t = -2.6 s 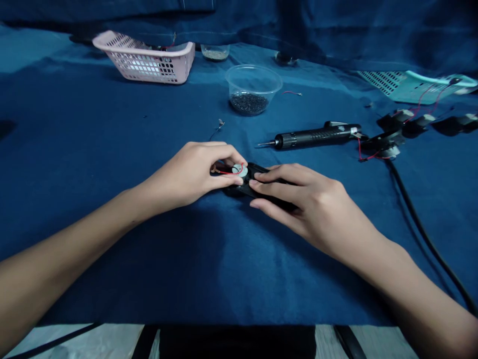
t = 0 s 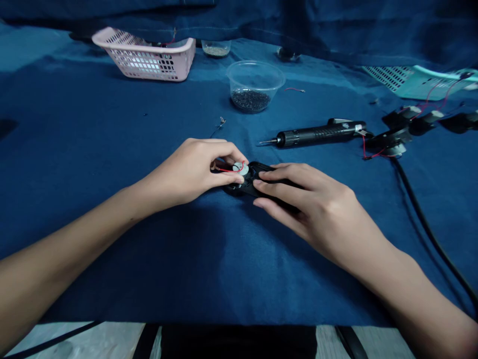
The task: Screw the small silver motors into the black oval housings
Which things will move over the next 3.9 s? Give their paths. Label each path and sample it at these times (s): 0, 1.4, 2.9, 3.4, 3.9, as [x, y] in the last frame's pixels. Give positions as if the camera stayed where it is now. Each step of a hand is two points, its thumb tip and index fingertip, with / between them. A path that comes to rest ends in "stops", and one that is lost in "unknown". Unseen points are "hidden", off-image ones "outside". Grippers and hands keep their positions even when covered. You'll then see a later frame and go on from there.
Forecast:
left hand: [242, 179]/[245, 167] [242, 178]/[247, 168] [242, 191]/[255, 162] [243, 192]/[256, 161] [243, 199]/[256, 158]
right hand: [262, 203]/[254, 187] [259, 200]/[250, 187] [258, 200]/[251, 190] [260, 201]/[250, 185] [266, 188]/[262, 161]

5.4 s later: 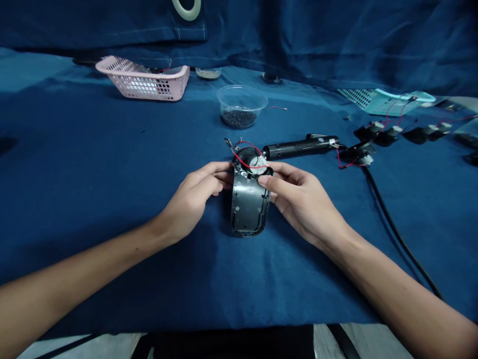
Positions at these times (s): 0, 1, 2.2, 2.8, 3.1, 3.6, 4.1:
black oval housing: [249, 195] [242, 204] [240, 204] [243, 204] stops
small silver motor with wires: [258, 165] [249, 177] [250, 178] [252, 177] [254, 175] [250, 166] [250, 165]
left hand: [225, 183]/[240, 174] [236, 189]/[234, 190] [242, 186]/[240, 186] [242, 184]/[242, 189] [237, 177]/[235, 191] [236, 176]/[237, 186] [234, 172]/[226, 193]
right hand: [258, 177]/[256, 165] [250, 182]/[246, 172] [247, 189]/[245, 166] [248, 187]/[243, 164] [251, 184]/[247, 162] [262, 173]/[253, 159] [261, 173]/[248, 163]

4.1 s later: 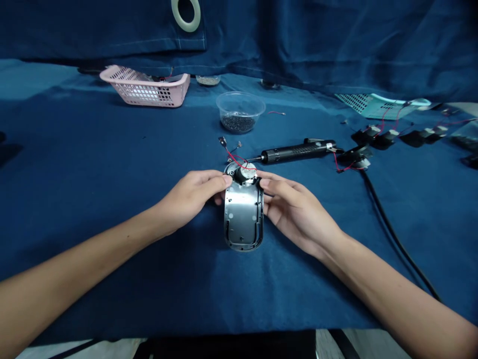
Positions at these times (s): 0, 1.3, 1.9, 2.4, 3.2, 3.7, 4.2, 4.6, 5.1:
small silver motor with wires: [248, 171] [246, 170] [248, 173] [245, 178] [246, 180] stops
left hand: [233, 177]/[224, 197] [231, 179]/[228, 194] [235, 180]/[234, 192] [243, 193]/[235, 185] [244, 194]/[241, 186] [246, 196]/[243, 186] [246, 199]/[243, 188] [247, 199]/[246, 187] [242, 201]/[237, 191]
right hand: [258, 178]/[246, 168] [258, 181]/[248, 168] [258, 180]/[251, 167] [255, 182]/[251, 166] [248, 192]/[246, 168] [247, 197]/[244, 169] stops

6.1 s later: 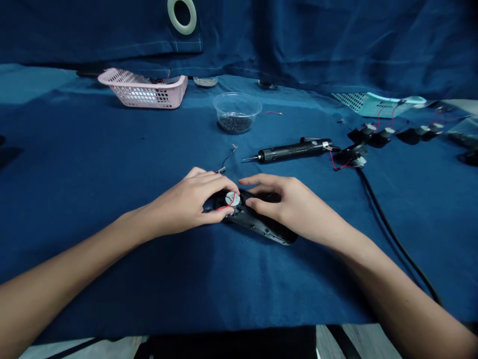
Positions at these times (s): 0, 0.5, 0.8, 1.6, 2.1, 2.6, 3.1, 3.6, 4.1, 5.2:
right hand: [248, 200]/[236, 182] [240, 229]/[235, 196] [245, 230]/[243, 212] [253, 228]/[236, 211] [253, 227]/[236, 212] [252, 229]/[237, 214] [249, 233]/[239, 210] [252, 233]/[239, 209] [253, 233]/[240, 213] [252, 229]/[239, 215]

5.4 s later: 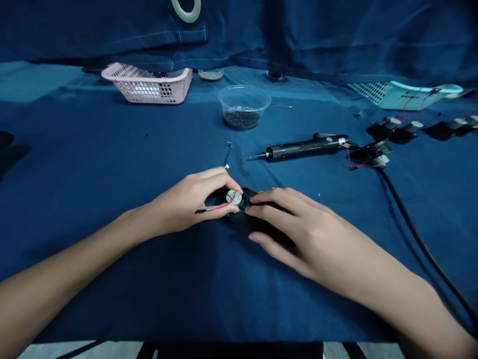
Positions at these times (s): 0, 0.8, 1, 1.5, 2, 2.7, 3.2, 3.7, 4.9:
black oval housing: [259, 220] [257, 218] [257, 218] [258, 215] [258, 215] [256, 211] stops
black electric screwdriver: [302, 149] [302, 149] [302, 149] [302, 149] [302, 149] [302, 149] [302, 147] [303, 147] [365, 89]
left hand: [238, 207]/[241, 197] [234, 203]/[246, 191] [234, 201]/[245, 190] [235, 199]/[240, 192] [235, 201]/[239, 192] [225, 90]/[229, 99] unknown
right hand: [257, 235]/[246, 217] [260, 227]/[247, 216] [259, 231]/[248, 215] [258, 230]/[245, 213] [259, 230]/[245, 211] [306, 142]/[305, 158] [292, 137]/[298, 155] [301, 140]/[303, 153] [397, 61]/[370, 74]

